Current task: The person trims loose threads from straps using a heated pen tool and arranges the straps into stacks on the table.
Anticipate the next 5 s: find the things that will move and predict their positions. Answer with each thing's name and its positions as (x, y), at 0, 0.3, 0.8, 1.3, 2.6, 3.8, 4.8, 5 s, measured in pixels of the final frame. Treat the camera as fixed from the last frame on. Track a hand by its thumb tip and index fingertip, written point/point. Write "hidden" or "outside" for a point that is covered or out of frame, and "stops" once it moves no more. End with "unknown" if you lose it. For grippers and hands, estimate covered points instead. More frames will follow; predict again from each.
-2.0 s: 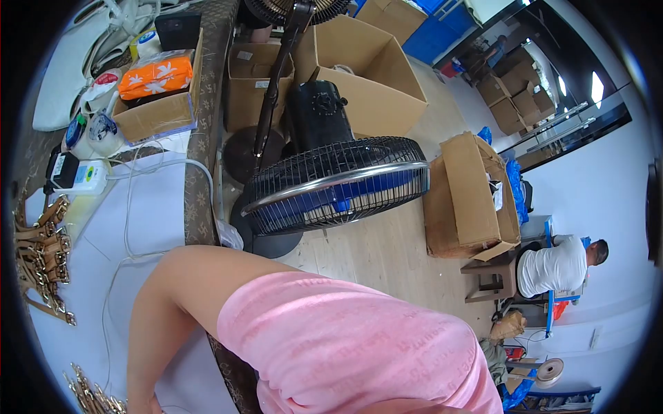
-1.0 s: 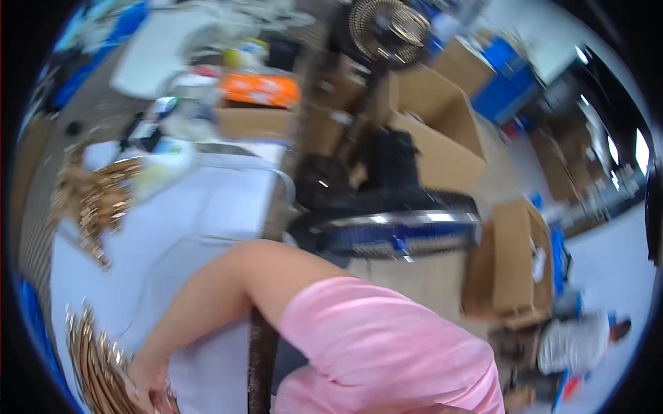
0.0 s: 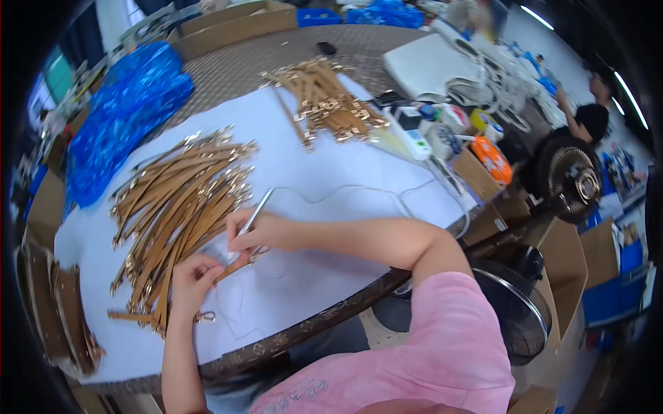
corded silver and white heated pen: (252, 221) (249, 231) (253, 241) (254, 244) (260, 197) (247, 248) (248, 249) (249, 244)
tan strap with metal clasp: (202, 287) (198, 284) (196, 288) (197, 287) (191, 301) stops
right hand: (232, 250)/(237, 246) (233, 258)/(239, 254) (235, 264)/(241, 258) (238, 266)/(243, 259) (238, 204)/(244, 207) (230, 268)/(237, 263) stops

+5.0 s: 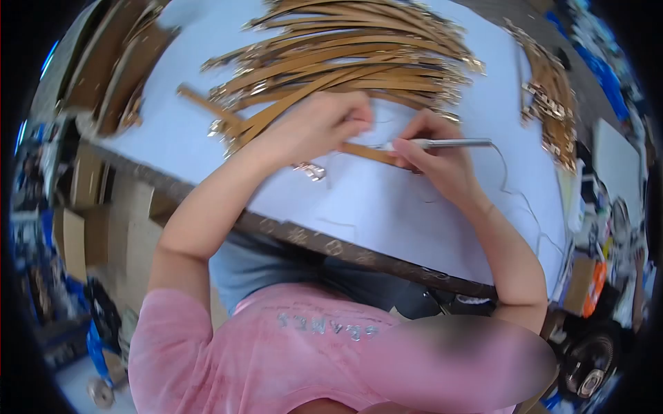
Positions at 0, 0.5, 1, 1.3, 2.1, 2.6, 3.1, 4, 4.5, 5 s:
corded silver and white heated pen: (440, 143) (471, 127) (474, 114) (478, 113) (422, 179) (422, 175) (454, 132) (454, 181) (477, 141) (478, 132)
tan strap with metal clasp: (316, 143) (340, 150) (349, 145) (346, 146) (311, 139) (311, 139) (323, 143) (304, 145) (354, 145) (352, 141)
left hand: (357, 138)/(353, 129) (360, 161)/(368, 151) (368, 145)/(368, 143) (367, 138)/(367, 138) (403, 145)/(413, 149) (405, 142)/(414, 147) (374, 145)/(379, 135) (428, 171)/(438, 167) (373, 159)/(367, 143) (372, 161)/(366, 147)
right hand: (395, 146)/(404, 147) (439, 118)/(439, 118) (445, 112)/(444, 110) (452, 108)/(450, 108) (390, 196)/(405, 127) (386, 202)/(394, 125) (441, 120)/(423, 122) (468, 209)/(443, 99) (485, 119)/(445, 95) (462, 124)/(447, 107)

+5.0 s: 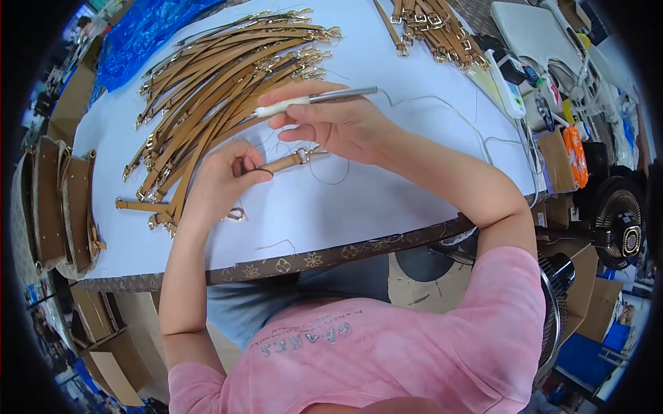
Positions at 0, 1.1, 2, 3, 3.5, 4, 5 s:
corded silver and white heated pen: (316, 99) (314, 117) (314, 129) (312, 109) (328, 92) (319, 109) (301, 147)
tan strap with metal clasp: (240, 174) (245, 183) (242, 182) (210, 170) (223, 161) stops
tan strap with metal clasp: (174, 209) (174, 209) (174, 209) (172, 198) (191, 188) (223, 191) (230, 192)
left hand: (267, 179)/(255, 171) (276, 163)/(275, 161) (265, 156)/(270, 164) (170, 213)/(169, 206) (187, 198)/(187, 191) (254, 200)/(250, 196) (257, 187)/(249, 185)
right hand: (294, 104)/(274, 100) (287, 138)/(295, 134) (283, 155)/(296, 149) (289, 113)/(310, 117) (302, 94)/(315, 100) (296, 116)/(306, 119) (271, 170)/(285, 164)

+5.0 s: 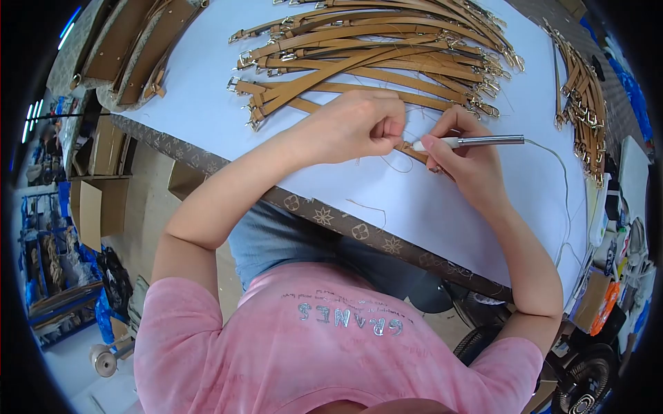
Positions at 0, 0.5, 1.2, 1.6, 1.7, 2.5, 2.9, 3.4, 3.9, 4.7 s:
corded silver and white heated pen: (466, 142) (466, 144) (464, 139) (472, 139) (475, 139) (495, 140) (468, 140) (466, 141) (474, 131) (475, 140)
left hand: (392, 141)/(386, 133) (391, 144)/(386, 135) (382, 144)/(377, 136) (383, 140)/(378, 132) (384, 140)/(379, 132) (393, 155)/(397, 141) (397, 124)/(390, 130) (397, 124)/(390, 130) (400, 116)/(395, 122) (411, 127)/(406, 132)

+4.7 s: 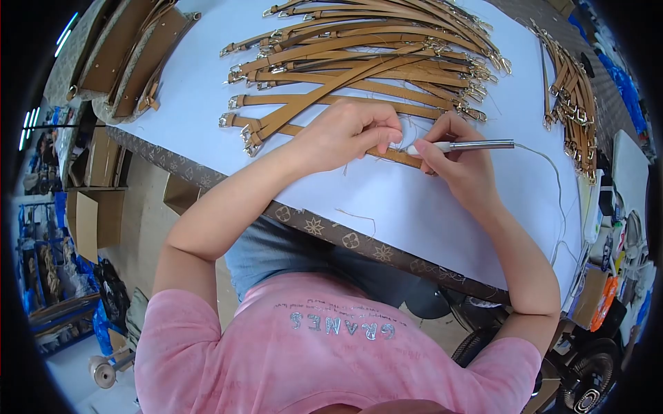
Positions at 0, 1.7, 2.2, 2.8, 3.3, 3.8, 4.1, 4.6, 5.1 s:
corded silver and white heated pen: (461, 146) hidden hidden (549, 140) (548, 139) (551, 141) (551, 140) (552, 138) (548, 142)
tan strap with metal clasp: (337, 141) hidden (343, 125) (343, 125) (343, 125) (342, 133) (347, 145) (339, 152) hidden
bundle of tan straps: (357, 69) (357, 69) (357, 69) (361, 87) (359, 92) (361, 112) (365, 120) (359, 125) (359, 101)

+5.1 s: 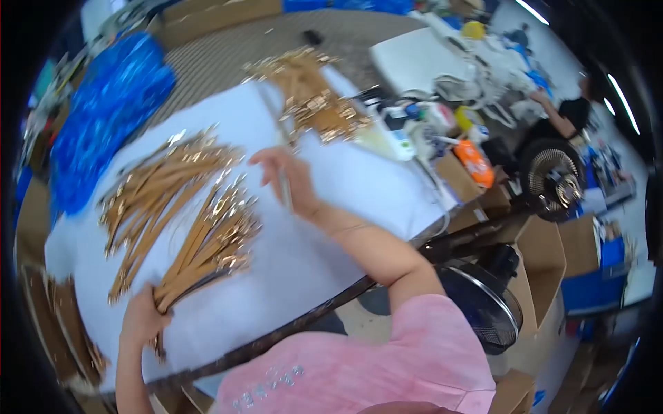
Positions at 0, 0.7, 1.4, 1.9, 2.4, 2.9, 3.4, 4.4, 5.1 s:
corded silver and white heated pen: (285, 186) (352, 136) (354, 129) (364, 129) (326, 154) (224, 241) (251, 185) (365, 130) (379, 131)
bundle of tan straps: (199, 259) (113, 231) (48, 259) (68, 256) (64, 232) (77, 249) (73, 237) (75, 119) (305, 92)
left hand: (168, 316)/(155, 296) (76, 290)/(63, 248) (47, 285)/(47, 245) (52, 270)/(56, 231) (56, 265)/(51, 224) (70, 283)/(64, 233) (65, 272)/(67, 219) (65, 119)/(79, 122) (315, 97)/(281, 85)
right hand: (265, 161)/(257, 162) (354, 101)/(339, 99) (345, 103)/(338, 94) (354, 103)/(346, 95) (302, 129)/(300, 120) (194, 246)/(190, 230) (214, 188)/(218, 155) (333, 110)/(348, 91) (363, 106)/(377, 94)

